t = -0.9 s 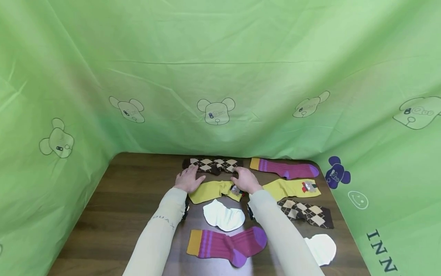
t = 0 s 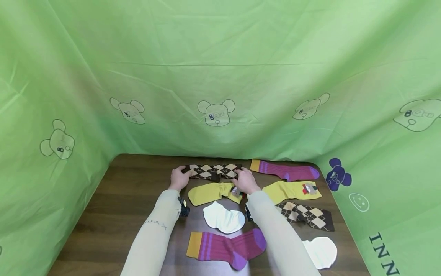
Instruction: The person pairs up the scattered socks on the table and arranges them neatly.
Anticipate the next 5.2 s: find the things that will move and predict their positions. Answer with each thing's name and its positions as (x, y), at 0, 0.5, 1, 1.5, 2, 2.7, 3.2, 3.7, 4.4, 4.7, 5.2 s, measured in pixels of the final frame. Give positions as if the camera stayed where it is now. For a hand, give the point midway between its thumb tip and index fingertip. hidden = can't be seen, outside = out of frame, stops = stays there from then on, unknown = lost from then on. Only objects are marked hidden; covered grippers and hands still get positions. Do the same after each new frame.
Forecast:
brown argyle sock: (213, 171) (215, 172) (217, 171) (221, 169) (215, 166) (201, 165) (194, 167) (190, 169) (186, 172) (183, 172) (175, 172)
left hand: (191, 169) (194, 168) (207, 164) (216, 157) (208, 152) (178, 147) (162, 153) (156, 158) (153, 159) (149, 161) (141, 162)
right hand: (238, 175) (238, 176) (240, 171) (235, 169) (234, 170) (231, 170) (228, 169) (227, 171) (226, 173) (223, 171) (213, 169)

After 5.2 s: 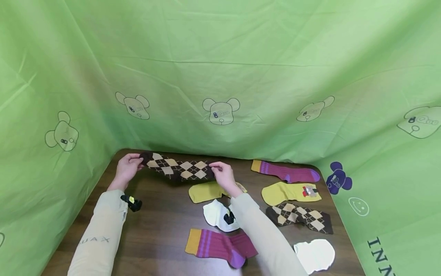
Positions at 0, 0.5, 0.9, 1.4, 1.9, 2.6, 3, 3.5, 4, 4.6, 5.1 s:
brown argyle sock: (177, 169) (169, 163) (165, 164) (162, 171) (160, 172) stops
left hand: (143, 158) (134, 151) (134, 152) (134, 157) (132, 161) (141, 155) (153, 152) (168, 147) (181, 147) (192, 150) (201, 154)
right hand: (215, 167) (206, 164) (199, 167) (197, 176) (198, 176) (203, 170) (211, 162) (221, 157) (231, 154) (243, 158) (260, 162)

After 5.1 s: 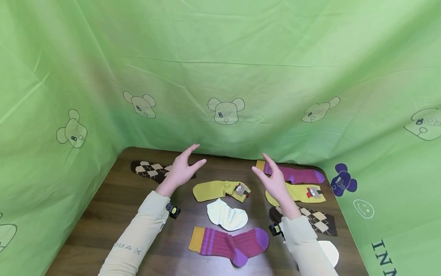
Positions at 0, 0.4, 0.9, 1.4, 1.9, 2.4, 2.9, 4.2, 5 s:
brown argyle sock: (309, 219) (309, 219) (309, 219) (309, 219) (309, 219) (309, 219) (309, 219) (291, 215) (289, 216)
left hand: (205, 152) (215, 159) (232, 170) (243, 179) (255, 192) (270, 208) (280, 220) (271, 219) (271, 221)
right hand: (264, 161) (282, 165) (303, 172) (313, 178) (321, 186) (333, 193) (334, 206) (319, 216) (318, 217)

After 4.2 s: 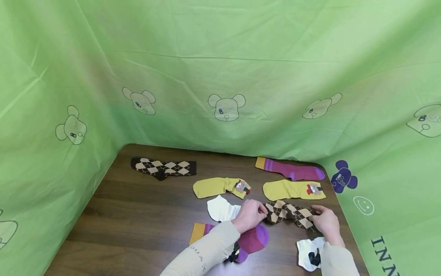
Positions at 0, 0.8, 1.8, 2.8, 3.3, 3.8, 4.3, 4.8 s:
brown argyle sock: (292, 212) (290, 213) (287, 214) (289, 209) (285, 206) (277, 197) (271, 191) (262, 188)
left hand: (271, 216) (271, 218) (265, 202) (272, 195) (264, 191) (253, 186) (242, 181) (229, 175)
right hand: (319, 213) (318, 214) (318, 216) (318, 218) (317, 208) (313, 202) (309, 194) (300, 191)

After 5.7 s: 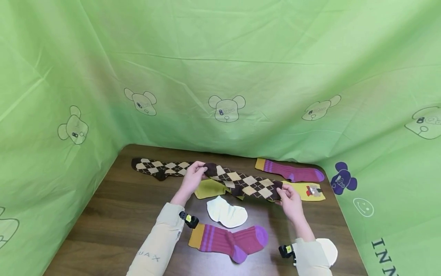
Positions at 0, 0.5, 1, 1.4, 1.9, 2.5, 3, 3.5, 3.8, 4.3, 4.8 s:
brown argyle sock: (243, 184) (233, 183) (225, 182) (218, 184) (214, 184) (206, 179) (196, 168) (188, 162) (183, 161) (171, 160) (163, 163)
left hand: (211, 168) (204, 165) (196, 165) (189, 167) (183, 167) (174, 164) (166, 156) (154, 149) (148, 149) (142, 142) (139, 145)
right hand: (284, 190) (273, 190) (264, 189) (259, 190) (255, 191) (244, 185) (236, 173) (228, 166) (223, 165) (203, 163) (191, 167)

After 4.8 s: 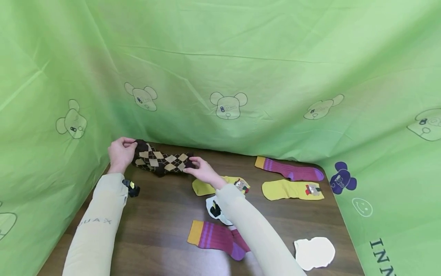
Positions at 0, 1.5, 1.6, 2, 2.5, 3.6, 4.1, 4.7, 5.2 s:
left hand: (138, 141) (139, 158) unknown
right hand: (191, 164) (186, 175) (186, 175) (185, 177) (185, 177) (202, 163) (215, 160) (231, 161) (241, 166)

